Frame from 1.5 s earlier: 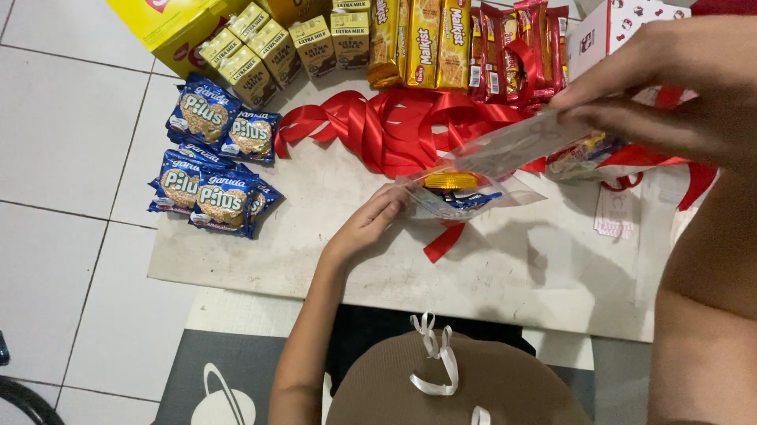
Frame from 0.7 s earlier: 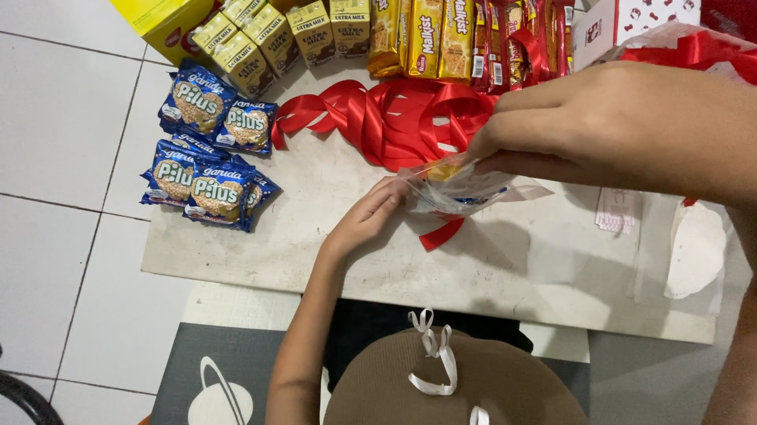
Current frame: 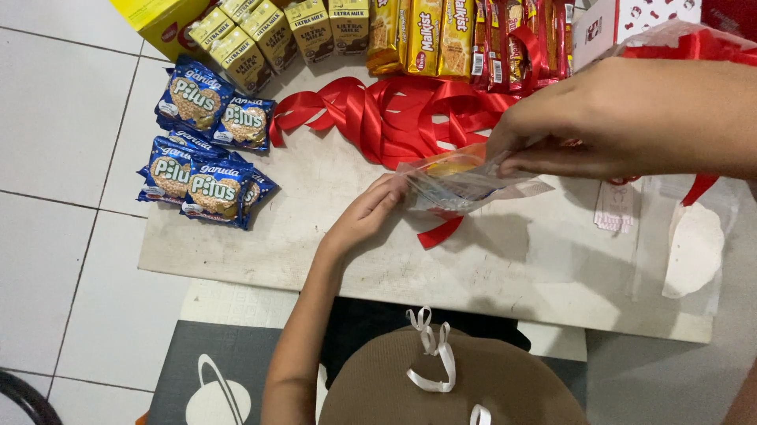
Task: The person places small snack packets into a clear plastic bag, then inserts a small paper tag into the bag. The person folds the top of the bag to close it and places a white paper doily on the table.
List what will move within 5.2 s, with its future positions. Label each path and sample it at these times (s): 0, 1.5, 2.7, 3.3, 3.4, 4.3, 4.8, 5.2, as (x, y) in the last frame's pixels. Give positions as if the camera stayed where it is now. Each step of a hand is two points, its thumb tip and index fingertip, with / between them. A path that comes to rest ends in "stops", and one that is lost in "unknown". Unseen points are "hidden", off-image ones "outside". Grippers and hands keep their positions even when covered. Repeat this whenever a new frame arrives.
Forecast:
clear plastic bag of snack packets: (461, 185) (448, 193) (440, 190) (433, 195) (433, 195) (438, 183) stops
small paper tag: (459, 185) (444, 194) (441, 197) (438, 203) (437, 202) (446, 194) (445, 198) (447, 201)
left hand: (400, 193)/(417, 191) (404, 191)/(422, 185) (403, 188)/(416, 196) (401, 184)/(411, 199) (404, 186)/(408, 204) (403, 186)/(410, 198) (417, 200)/(422, 183) (402, 187)/(416, 187)
right hand: (523, 169)/(496, 162) (501, 179)/(494, 181) (466, 196)/(500, 197) (456, 162)/(487, 182) (456, 169)/(483, 185) (453, 182)/(474, 182) (443, 193)/(465, 186) (453, 181)/(474, 182)

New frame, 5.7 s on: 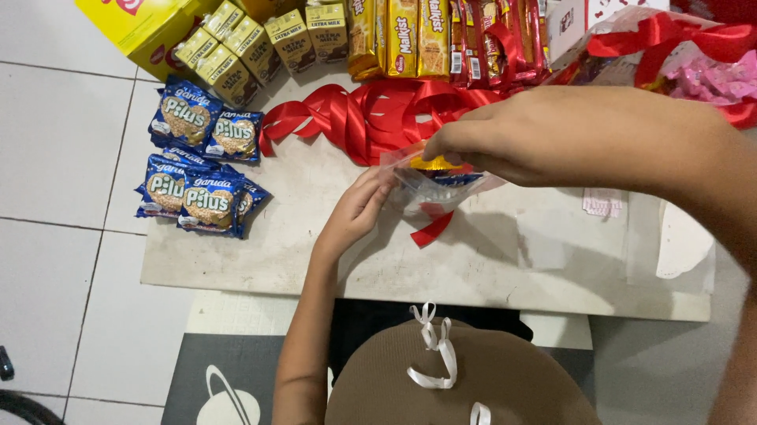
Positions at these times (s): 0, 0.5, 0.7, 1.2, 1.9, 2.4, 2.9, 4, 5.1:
clear plastic bag of snack packets: (440, 182) (437, 187) (432, 184) (437, 168) (435, 172) (425, 172) (424, 171) (420, 169) (427, 171)
left hand: (388, 188)/(403, 186) (412, 206)/(427, 159) (411, 214)/(427, 160) (434, 204)/(433, 146) (431, 199)/(431, 144) (431, 199)/(433, 145) (431, 198)/(430, 147) (428, 191)/(430, 144) (426, 176)/(430, 151)
right hand: (496, 173)/(466, 163) (488, 213)/(485, 186) (490, 199)/(485, 183) (476, 185)/(489, 147) (482, 188)/(443, 167) (466, 198)/(435, 184) (456, 192)/(440, 186) (450, 186)/(417, 184) (472, 180)/(465, 166)

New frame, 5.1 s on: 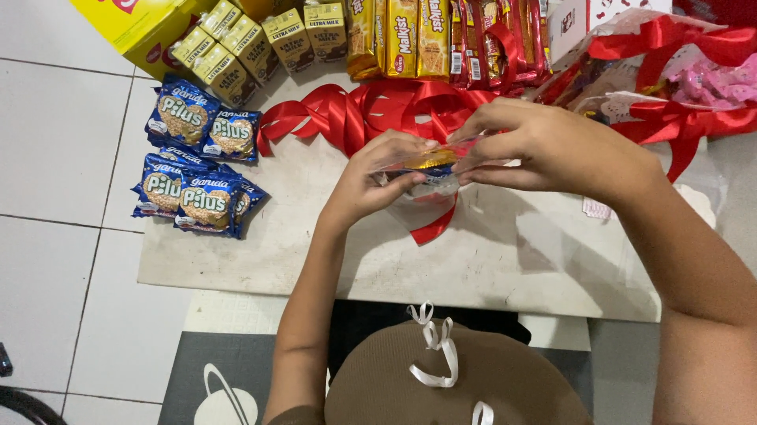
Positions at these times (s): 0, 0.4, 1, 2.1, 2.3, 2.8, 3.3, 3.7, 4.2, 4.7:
left hand: (425, 177)/(429, 152) (424, 177)/(431, 151) (423, 177)/(431, 148) (427, 165)/(443, 144) (420, 161)/(434, 147) (422, 159)/(434, 146) (424, 167)/(420, 159) (424, 169)/(417, 161) (428, 177)/(418, 145) (428, 175)/(420, 148)
right hand: (471, 182)/(464, 168) (465, 188)/(428, 175) (439, 196)/(414, 173) (479, 180)/(479, 149) (485, 161)/(484, 132) (485, 154)/(492, 143) (483, 151)/(489, 148) (473, 152)/(481, 148) (469, 147)/(473, 146) (466, 153)/(467, 152)

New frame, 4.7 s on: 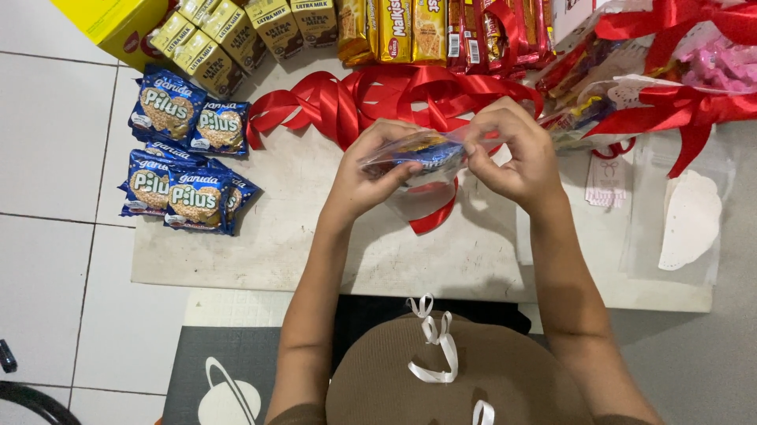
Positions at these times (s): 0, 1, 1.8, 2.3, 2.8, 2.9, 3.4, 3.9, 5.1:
left hand: (426, 166)/(418, 138) (428, 170)/(424, 143) (425, 167)/(417, 146) (430, 171)/(423, 146) (426, 169)/(414, 155) stops
right hand: (465, 142)/(467, 141) (457, 154)/(466, 144) (450, 151)/(459, 144) (456, 152)/(465, 146) (461, 155)/(464, 134) (461, 154)/(463, 135) (460, 154)/(458, 137) (447, 155)/(452, 140) (446, 139)/(467, 146)

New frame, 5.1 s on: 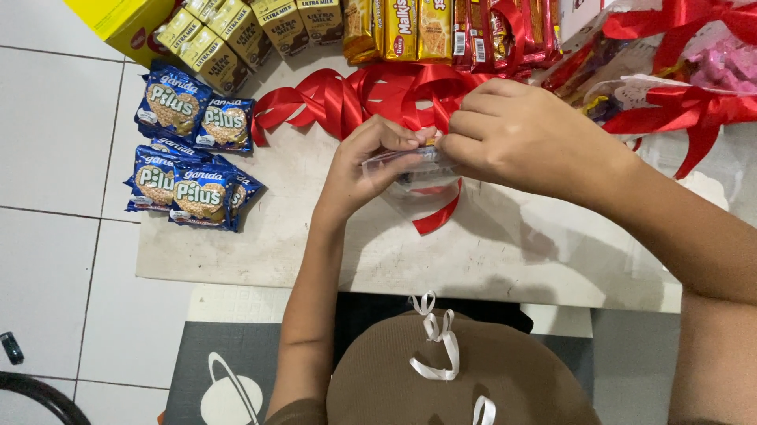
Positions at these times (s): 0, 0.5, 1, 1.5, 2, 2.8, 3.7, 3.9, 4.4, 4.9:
clear plastic bag of snack packets: (423, 168) (426, 168) (421, 167) (420, 174) (414, 168) (407, 168) (428, 168) (425, 164) (434, 166) (432, 166)
left hand: (420, 161)/(411, 152) (415, 155)/(400, 157) (419, 148)/(396, 159) (414, 147)/(392, 158) (374, 159)/(365, 163) (383, 152)/(378, 155) (407, 157)/(410, 153) (411, 145)/(411, 148) (417, 160)/(402, 154) (430, 153)/(416, 152)
right hand: (448, 139)/(469, 146) (445, 149)/(458, 138) (435, 139)/(445, 136) (422, 150)/(442, 144) (429, 145)/(445, 134) (412, 149)/(424, 133) (444, 151)/(449, 135) (436, 142)/(455, 134) (470, 145)/(482, 132) (444, 149)/(470, 139)

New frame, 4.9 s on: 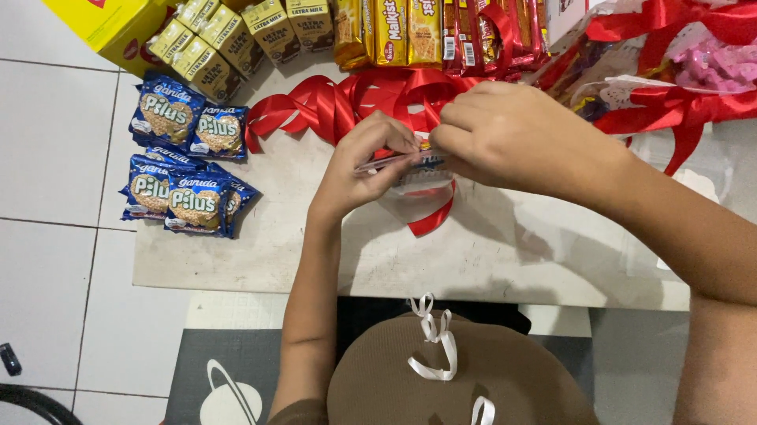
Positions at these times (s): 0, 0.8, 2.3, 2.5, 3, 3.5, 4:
clear plastic bag of snack packets: (423, 170) (425, 166) (400, 186) (395, 187) stops
white paper doily: (698, 185) (698, 185) (698, 185) (698, 185) (719, 223) (731, 216) (730, 213)
left hand: (421, 157)/(407, 157) (377, 170)/(386, 153) (395, 217)/(388, 175) (388, 216)/(385, 175) (392, 216)/(385, 176) stops
right hand: (434, 153)/(460, 143) (491, 151)/(494, 140) (659, 223)/(676, 209) (669, 239)/(714, 229) (660, 239)/(738, 213) (669, 231)/outside (669, 228)/outside

